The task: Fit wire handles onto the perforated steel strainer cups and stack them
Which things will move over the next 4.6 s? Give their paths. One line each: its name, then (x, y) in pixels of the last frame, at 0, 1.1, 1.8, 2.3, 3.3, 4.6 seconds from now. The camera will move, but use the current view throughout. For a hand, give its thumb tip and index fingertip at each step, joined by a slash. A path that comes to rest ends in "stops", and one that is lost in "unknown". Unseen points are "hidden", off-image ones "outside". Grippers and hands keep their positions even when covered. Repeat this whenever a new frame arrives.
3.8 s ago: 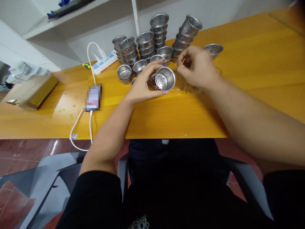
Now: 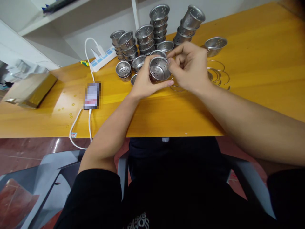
perforated steel strainer cup: (160, 69) (157, 68) (156, 67) (152, 66) (135, 75) (138, 76)
perforated steel strainer cup: (215, 46) (215, 46) (215, 46) (215, 46) (215, 46) (220, 30)
curved wire handle: (165, 59) (159, 67) (157, 68) (153, 67) hidden hidden
left hand: (169, 87)/(160, 55) (164, 80)/(159, 58) (165, 79)/(160, 58) (162, 76)/(154, 54) (138, 86)/(134, 64) (139, 59)/(132, 62)
right hand: (162, 60)/(165, 59) (157, 76)/(165, 70) (158, 78)/(163, 72) (157, 75)/(155, 70) (166, 66)/(164, 59) (210, 39)/(217, 38)

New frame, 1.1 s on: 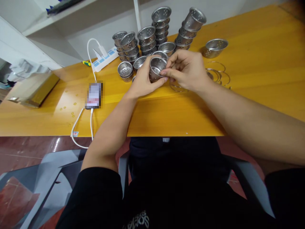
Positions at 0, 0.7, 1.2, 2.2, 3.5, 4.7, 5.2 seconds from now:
perforated steel strainer cup: (158, 68) (157, 68) (154, 67) (137, 75) (140, 76) hidden hidden
perforated steel strainer cup: (216, 48) (216, 48) (216, 48) (216, 48) (221, 32) (151, 62) (149, 64)
left hand: (165, 80)/(161, 58) (166, 79)/(162, 59) (163, 76)/(156, 55) (140, 86)/(136, 64) (141, 60)/(134, 62) (154, 76)/(148, 53) (154, 78)/(147, 49)
right hand: (159, 76)/(167, 70) (160, 78)/(165, 72) (158, 75)/(157, 70) (168, 66)/(166, 60) (211, 40)/(218, 40) (181, 72)/(183, 69) (185, 71)/(186, 72)

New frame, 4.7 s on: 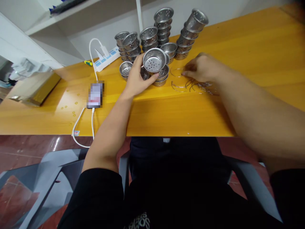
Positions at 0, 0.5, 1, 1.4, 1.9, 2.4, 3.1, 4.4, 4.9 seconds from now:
perforated steel strainer cup: (154, 62) (153, 64) (149, 65) (148, 63) (151, 66) (160, 70) (159, 71) (159, 65) (158, 64)
curved wire handle: (177, 73) (181, 74) (186, 54) (184, 50) (175, 50) (166, 60) hidden (162, 64) (157, 63)
left hand: (156, 76)/(150, 53) (155, 78)/(149, 49) (158, 76)/(147, 53) (156, 75)/(147, 46) (160, 78)/(152, 50) (169, 87)/(162, 57) (166, 84)/(163, 59) (168, 78)/(159, 43) (166, 76)/(157, 49)
right hand: (182, 73)/(184, 70) (187, 72)/(187, 73) (195, 58)/(189, 56) (187, 55)/(185, 54) (175, 54)/(176, 54) (160, 66)/(162, 59) unknown

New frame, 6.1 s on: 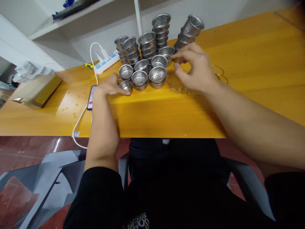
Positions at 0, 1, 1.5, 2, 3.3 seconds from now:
stack of steel strainer cups: (131, 51) (131, 51) (132, 48) (130, 50) (125, 31)
left hand: (130, 95)/(122, 80) (132, 62)/(121, 47) (135, 59)/(130, 48) (134, 58)/(126, 53) (121, 26)/(105, 24)
right hand: (170, 68)/(167, 60) (187, 64)/(192, 42) (183, 65)/(186, 50) (181, 64)/(185, 51) (178, 60)/(183, 43)

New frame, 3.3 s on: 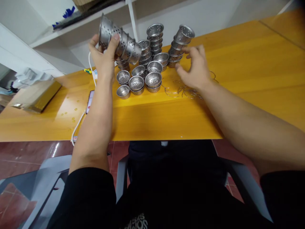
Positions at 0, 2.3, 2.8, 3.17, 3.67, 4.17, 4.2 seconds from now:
stack of steel strainer cups: (121, 42) (210, 49) (203, 55) stops
perforated steel strainer cup: hidden hidden hidden hidden (149, 80) (138, 73) (136, 73)
perforated steel strainer cup: hidden (224, 28) (221, 27) (196, 44) (156, 73) (176, 54) (178, 55)
left hand: (118, 37)/(103, 36) (115, 70)/(109, 71) (116, 71)/(112, 72) (118, 73)/(111, 67) (159, 92)/(151, 66) (147, 82)/(137, 61) (145, 80)/(134, 60)
right hand: (172, 66)/(176, 50) (203, 46)/(241, 2) (205, 40)/(223, 14) unknown

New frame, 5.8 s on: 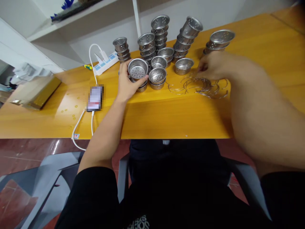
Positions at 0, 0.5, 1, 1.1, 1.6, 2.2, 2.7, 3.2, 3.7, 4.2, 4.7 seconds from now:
perforated steel strainer cup: (138, 70) (137, 71) (137, 70) (139, 68) (141, 72) (140, 73) (141, 73) (150, 73) (155, 75) (150, 75) (153, 75)
curved wire handle: (192, 76) (180, 53) (169, 63) (169, 63) (170, 62) (170, 62) (170, 62) (158, 66) (160, 66) (156, 73) (153, 77)
left hand: (147, 78)/(134, 61) (148, 79)/(136, 62) (148, 81)/(135, 57) (144, 80)/(132, 55) (150, 84)/(138, 62) (151, 85)/(139, 63) (150, 83)/(141, 61) (159, 91)/(150, 61) (164, 91)/(155, 63) (157, 86)/(152, 65) (160, 87)/(155, 65)
right hand: (197, 78)/(199, 76) (181, 62)/(179, 58) (167, 67)/(170, 66) (168, 67)/(171, 66) (169, 66)/(172, 65) (171, 66)/(172, 65) (167, 64)/(172, 65) (155, 70)/(160, 71) (155, 68)/(161, 70) (153, 79)/(157, 75) (152, 84)/(160, 79)

